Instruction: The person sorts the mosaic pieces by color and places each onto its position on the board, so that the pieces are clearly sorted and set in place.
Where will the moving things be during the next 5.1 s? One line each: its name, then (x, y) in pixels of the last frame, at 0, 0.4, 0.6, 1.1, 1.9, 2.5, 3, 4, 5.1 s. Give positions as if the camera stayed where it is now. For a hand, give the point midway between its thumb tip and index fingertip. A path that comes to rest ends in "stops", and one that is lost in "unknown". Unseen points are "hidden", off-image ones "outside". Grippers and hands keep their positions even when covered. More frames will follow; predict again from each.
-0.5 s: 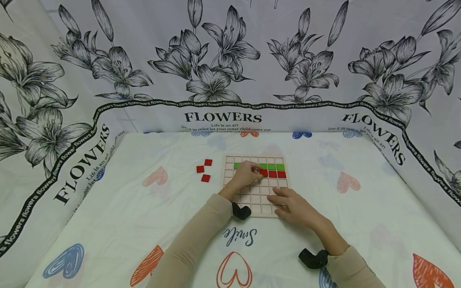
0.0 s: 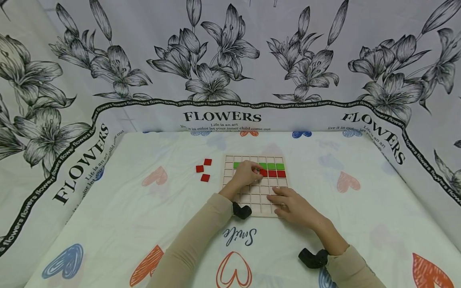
left hand: (259, 173) (258, 174) (258, 174) (257, 172) (249, 171) (238, 174) (224, 173) (204, 174) (198, 179)

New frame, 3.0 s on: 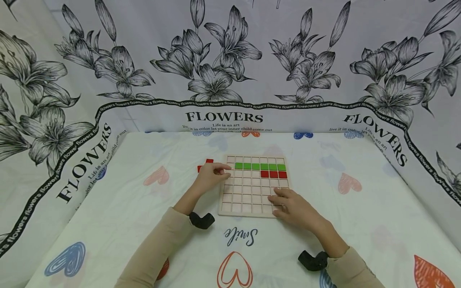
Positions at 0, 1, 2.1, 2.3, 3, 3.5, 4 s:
red square mosaic tile: (207, 178) (207, 178) (207, 178) (207, 178) (207, 178) (210, 175) (215, 173)
left hand: (225, 173) (206, 174) (199, 179) (199, 179) (199, 179) (202, 177) (208, 175)

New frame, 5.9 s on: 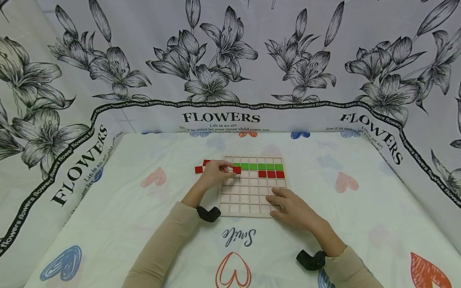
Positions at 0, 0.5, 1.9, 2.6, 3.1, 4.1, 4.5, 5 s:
red square mosaic tile: (237, 170) (244, 171) (252, 172) stops
left hand: (230, 172) (237, 173) (246, 173) (248, 174) (248, 174) (247, 174) (246, 172) (239, 171)

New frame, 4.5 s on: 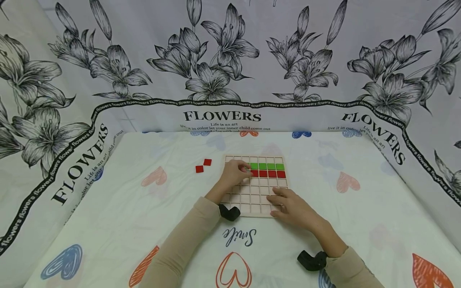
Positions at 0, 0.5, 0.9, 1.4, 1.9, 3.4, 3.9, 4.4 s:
left hand: (247, 171) (239, 171) (233, 170) (222, 167) (212, 164) (195, 167) (192, 169) (192, 170)

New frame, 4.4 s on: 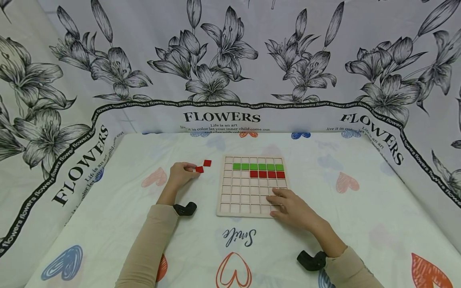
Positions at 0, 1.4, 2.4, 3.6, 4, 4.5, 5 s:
red square mosaic tile: (200, 170) (204, 170) (210, 169) (219, 165) (223, 166) (228, 165) (232, 165)
left hand: (192, 170) (195, 171) (202, 171) (212, 168) (216, 167) (221, 167) (226, 167)

